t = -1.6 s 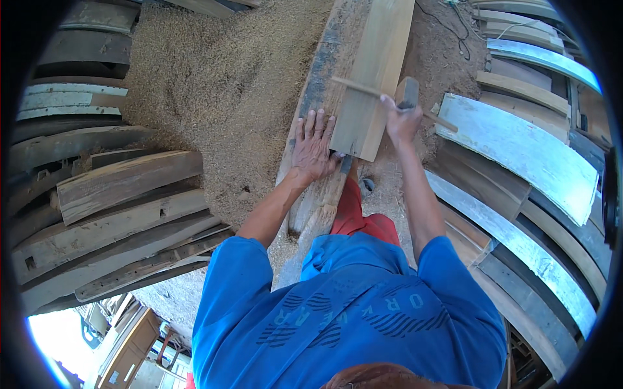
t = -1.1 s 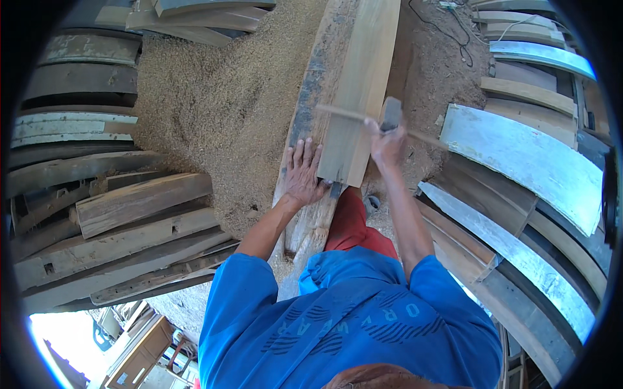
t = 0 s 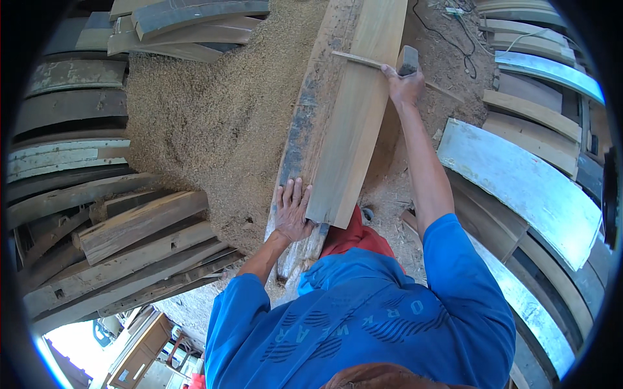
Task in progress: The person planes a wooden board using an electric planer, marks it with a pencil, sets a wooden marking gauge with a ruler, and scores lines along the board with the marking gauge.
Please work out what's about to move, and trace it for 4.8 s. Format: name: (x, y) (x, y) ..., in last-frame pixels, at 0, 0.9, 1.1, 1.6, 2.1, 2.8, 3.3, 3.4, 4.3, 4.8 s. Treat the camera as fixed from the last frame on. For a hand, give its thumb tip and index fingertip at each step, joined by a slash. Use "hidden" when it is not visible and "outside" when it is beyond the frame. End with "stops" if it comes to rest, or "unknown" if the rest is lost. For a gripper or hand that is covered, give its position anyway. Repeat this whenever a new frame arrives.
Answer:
wooden marking gauge: (407, 65) (419, 23) (413, 0) (395, 39) outside (467, 61) (495, 60) (504, 51) hidden hidden
left hand: (317, 218)/(307, 186) (341, 140)/(329, 133) (336, 143)/(323, 136) (325, 139)/(312, 135) (361, 75)/(345, 51) outside outside outside outside outside
right hand: (382, 70)/(403, 63) (394, 21)/(412, 28) outside (382, 43)/(407, 36) outside/(412, 2) (467, 57)/(470, 66) (496, 55)/(499, 64) (509, 50)/(511, 59) (482, 13)/(483, 17) outside

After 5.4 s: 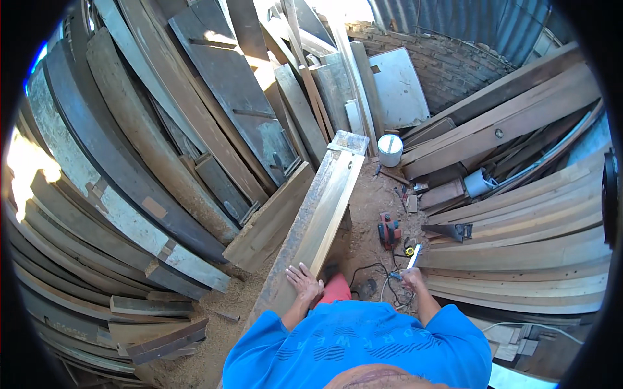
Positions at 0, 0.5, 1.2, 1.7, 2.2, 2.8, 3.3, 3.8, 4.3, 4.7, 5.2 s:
long planed wooden board: (313, 248) (313, 248) (313, 248) (313, 248) (313, 248) (284, 307) (277, 321) (268, 329) (266, 333) (269, 332) (273, 320)
left hand: (319, 283)/(296, 265) (332, 255)/(315, 228) (325, 260)/(308, 229) (328, 253)/(305, 230) (348, 204)/(334, 202) (314, 255)/(324, 259) (310, 262)/(315, 266) (300, 253)/(306, 254) (297, 251)/(302, 251) (314, 252)/(322, 264) (323, 244)/(332, 248)
right hand: (400, 275)/(398, 276) (400, 262)/(400, 267) (405, 241)/(405, 244) (395, 199)/(399, 201) (344, 157)/(346, 157) (336, 164)/(336, 163) (337, 177)/(336, 175) (343, 203)/(318, 204) (335, 196)/(319, 199) (339, 198)/(327, 202) (343, 201)/(331, 202)

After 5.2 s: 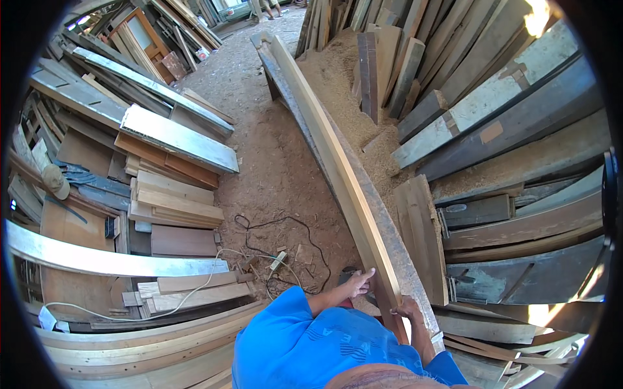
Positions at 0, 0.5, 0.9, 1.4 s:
long planed wooden board: (345, 180) (344, 190) (347, 204) (353, 210)
left hand: (374, 269)/(365, 273) (370, 266)/(364, 267) (364, 255)/(357, 255) (358, 240)/(350, 238)
right hand: (391, 312)/(399, 303) (384, 297)/(389, 298) (380, 303)/(399, 299) (401, 338)/(410, 343)

